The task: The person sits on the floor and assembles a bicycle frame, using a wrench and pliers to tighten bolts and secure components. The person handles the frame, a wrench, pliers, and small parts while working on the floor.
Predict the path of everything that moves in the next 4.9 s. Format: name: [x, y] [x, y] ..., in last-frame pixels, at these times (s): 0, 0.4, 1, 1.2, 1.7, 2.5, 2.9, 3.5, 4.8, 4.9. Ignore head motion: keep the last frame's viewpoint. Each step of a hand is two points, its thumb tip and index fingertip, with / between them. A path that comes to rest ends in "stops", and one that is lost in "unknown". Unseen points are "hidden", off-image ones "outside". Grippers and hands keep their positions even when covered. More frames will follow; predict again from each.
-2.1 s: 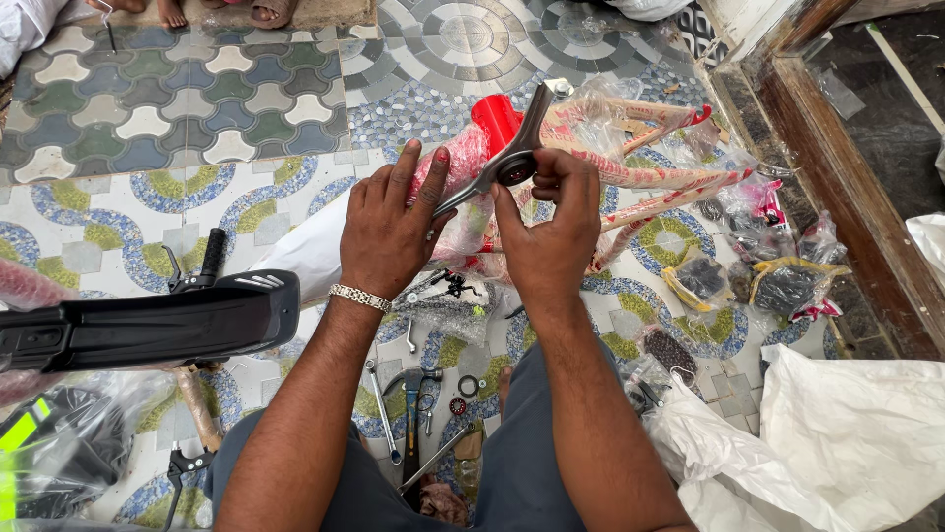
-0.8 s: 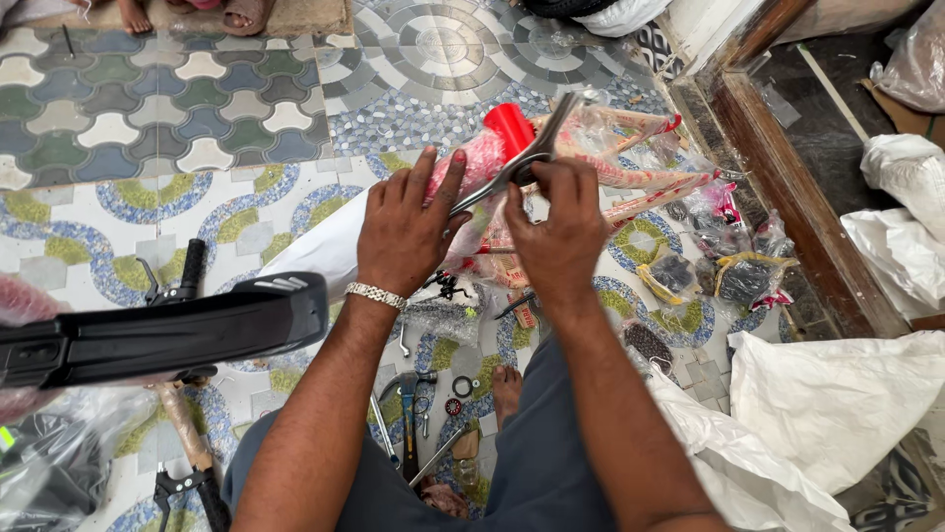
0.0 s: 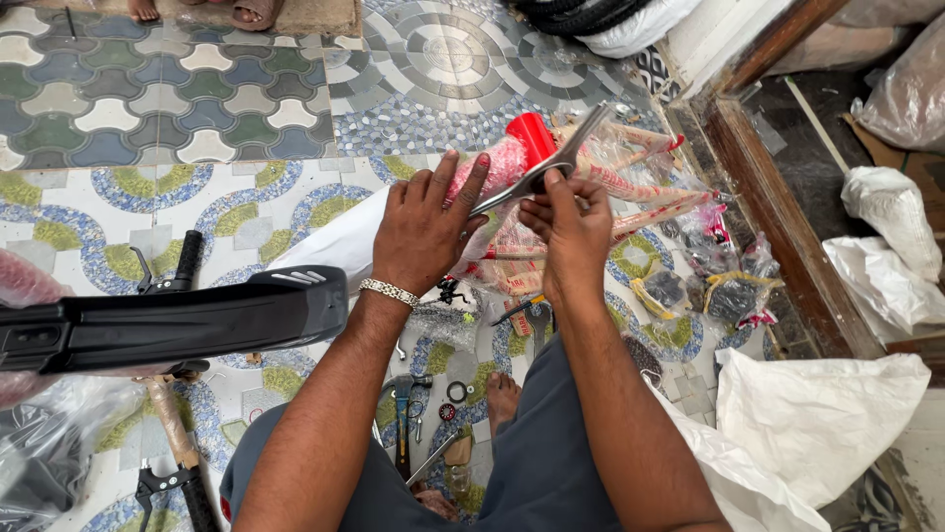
red bicycle frame in protective wrapping: [588, 177] [588, 166] [591, 165] [595, 160] [601, 157] [598, 171] [597, 175] [598, 176] [606, 161] [606, 161]
right hand: [556, 177]/[566, 184] [535, 194]/[544, 182] [537, 191]/[570, 172] [543, 190]/[573, 170] [546, 189]/[560, 169] [569, 178]/[570, 184] [563, 175]/[568, 180] [569, 170]/[560, 174] [546, 194]/[546, 176] [545, 193]/[540, 177]

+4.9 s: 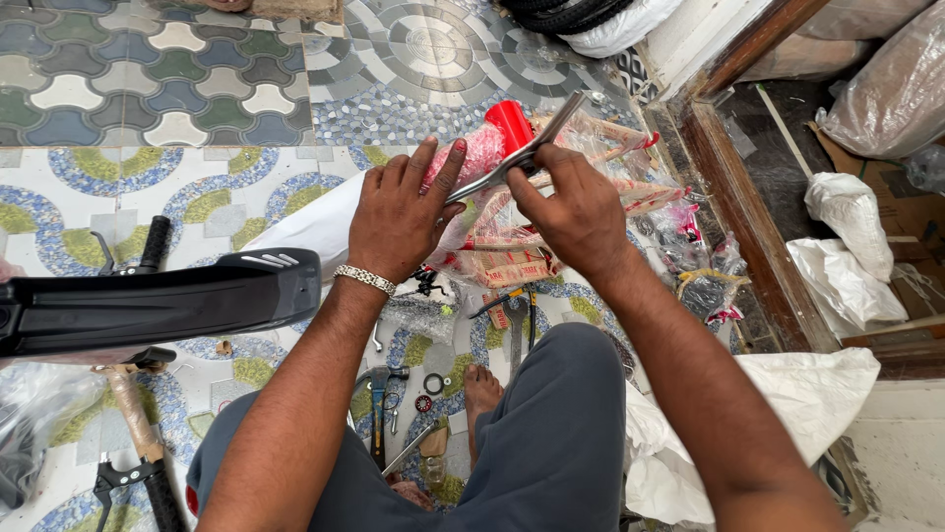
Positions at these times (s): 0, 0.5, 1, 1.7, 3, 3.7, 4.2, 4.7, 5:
red bicycle frame in protective wrapping: [579, 152] [575, 161] [569, 170] [575, 172] [581, 175] [516, 207] [515, 204] [515, 202] [500, 197]
left hand: [460, 211]/[459, 147] [457, 211]/[458, 146] [458, 208]/[457, 147] [455, 214]/[460, 149] [455, 213]/[455, 149] [453, 207]/[453, 171] unknown
right hand: [519, 183]/[514, 166] [519, 186]/[545, 162] [542, 162]/[543, 172] [528, 163]/[548, 164] [514, 175]/[541, 169] [528, 181]/[565, 165] [631, 321]/[636, 307] [495, 369]/[512, 358] [486, 370]/[505, 358]

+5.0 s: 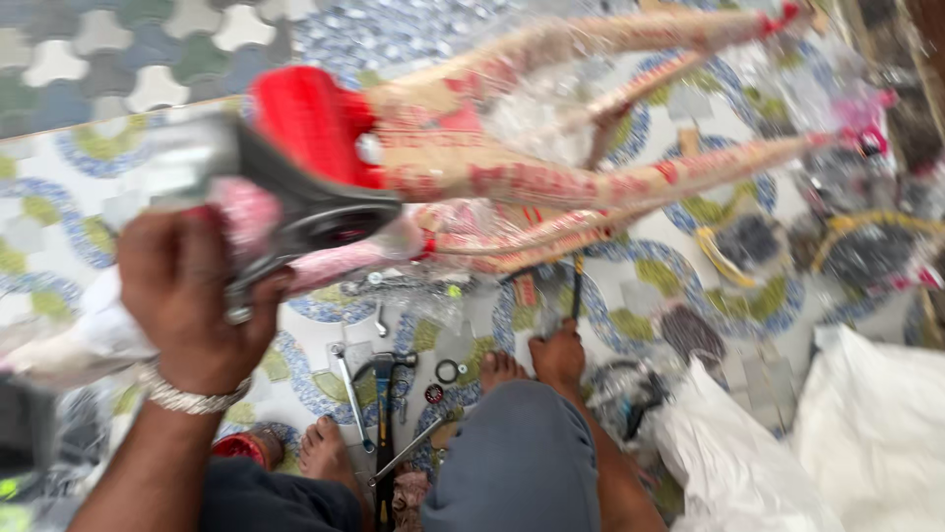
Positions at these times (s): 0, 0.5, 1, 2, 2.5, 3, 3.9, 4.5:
red bicycle frame in protective wrapping: [450, 177] [453, 169] [446, 187] [412, 211] [427, 215] [433, 212] [435, 212] [440, 217]
large flat open-ended wrench: [549, 318] [589, 367] [884, 453] [596, 34] outside [557, 148] [617, 409] outside
round black lock nut: [343, 229] [343, 229] [343, 229] [356, 201] [336, 206] [303, 226] stops
left hand: [287, 261]/[208, 195] [302, 253]/[214, 169] [314, 251]/[236, 164] [323, 246]/[244, 162] [329, 241]/[247, 157] [324, 246]/[242, 161] stops
right hand: [539, 339]/[567, 324] [590, 360]/[594, 361] unknown

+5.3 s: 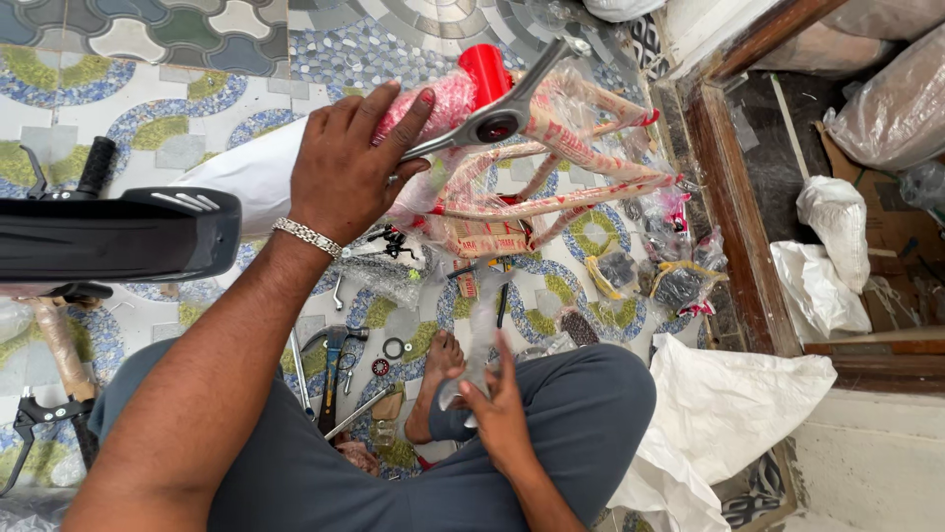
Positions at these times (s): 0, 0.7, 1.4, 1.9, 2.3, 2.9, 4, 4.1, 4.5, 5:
red bicycle frame in protective wrapping: [532, 148] [544, 138] [539, 131] [549, 127] [544, 119] [546, 112] [536, 128] [542, 125] [532, 155] [532, 150]
large flat open-ended wrench: [475, 369] [484, 213] [483, 187] [542, 184] [573, 175] [623, 129] [540, 235] [562, 218] [590, 140] [575, 139]
right hand: [463, 384]/[495, 337] [491, 214]/[475, 226] [488, 186]/[473, 197] [530, 174]/[530, 185] [554, 174]/[558, 177] [590, 142]/[621, 132] [541, 237]/[513, 234] [551, 212]/[537, 217] [575, 146]/[586, 140] [561, 144]/[571, 131]

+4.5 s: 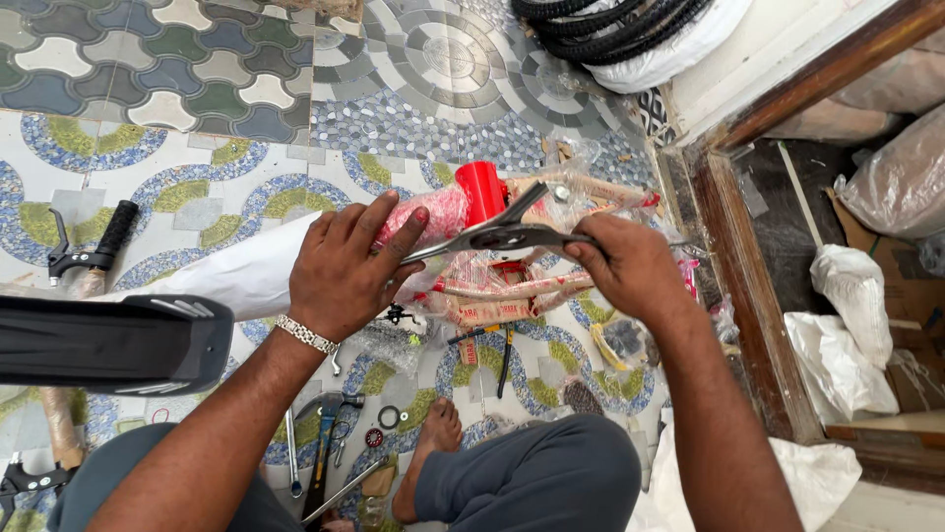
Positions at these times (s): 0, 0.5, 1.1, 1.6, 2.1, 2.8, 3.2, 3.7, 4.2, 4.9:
red bicycle frame in protective wrapping: [524, 259] [524, 254] [520, 255] [518, 249] [531, 233] [535, 231] [542, 237] [531, 238] [517, 244] [514, 248]
large flat open-ended wrench: [583, 241] [570, 237] [607, 222] [601, 218] [592, 320] [423, 326] [396, 292] [398, 269] [391, 264] [382, 263]
round black lock nut: [498, 238] [496, 241] [506, 239] [498, 234] [492, 227] [492, 227] [492, 227] [472, 239] [453, 242] [432, 243]
left hand: [415, 266]/[421, 212] [416, 272]/[423, 214] [416, 269]/[424, 215] [417, 263]/[423, 208] [413, 259]/[416, 203] [410, 258]/[421, 187] [398, 258]/[423, 201] [435, 281]/[441, 241] [447, 264]/[439, 238] [447, 270]/[433, 250]
right hand: [569, 247]/[580, 240] [555, 243]/[566, 229] [581, 238]/[597, 214] [585, 233]/[610, 215] [579, 300]/[569, 308] [458, 311]/[413, 332] [438, 286]/[382, 287] [392, 283]/[351, 251] [325, 302]/[291, 286] [326, 290]/[299, 265]

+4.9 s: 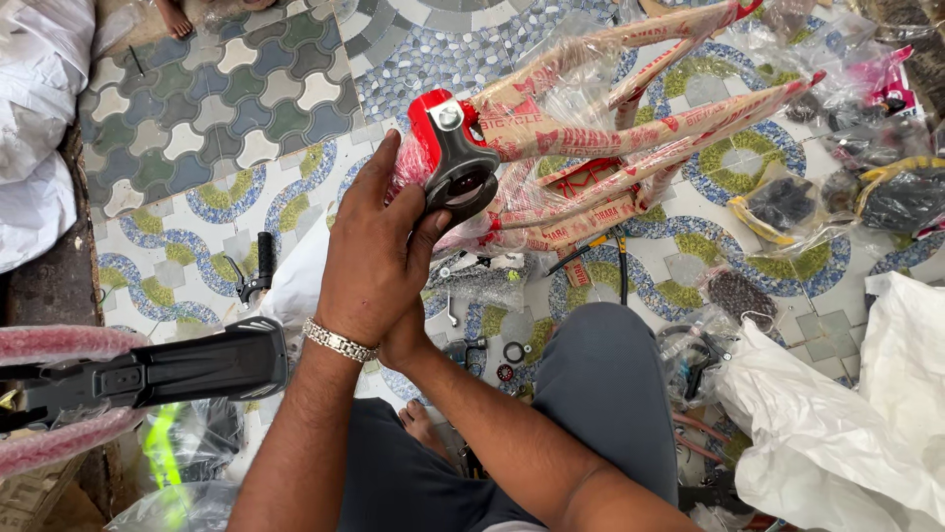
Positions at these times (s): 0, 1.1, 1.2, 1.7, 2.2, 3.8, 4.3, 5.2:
red bicycle frame in protective wrapping: [517, 160] [514, 158] [513, 158] [512, 148] [510, 153] [429, 180] [476, 132] [485, 131]
large flat open-ended wrench: [428, 225] [413, 265] [415, 272] [411, 258] [427, 250] [457, 269] [504, 320] [601, 336]
round black lock nut: [465, 185] [466, 202] [466, 202] [466, 179] [470, 183] [404, 158] stops
left hand: [444, 221]/[422, 206] [422, 239]/[385, 123] [415, 233]/[393, 112] [416, 237]/[394, 101] [430, 243]/[394, 105] [329, 269]/[293, 204] [366, 224]/[320, 117] [364, 190]/[340, 143]
right hand: [381, 273]/[357, 256] [426, 279]/[377, 304] [427, 282]/[375, 296] [432, 263]/[398, 305] [442, 261]/[415, 296] [458, 272]/[460, 299] [515, 320]/[504, 347] [650, 327]/[586, 369]

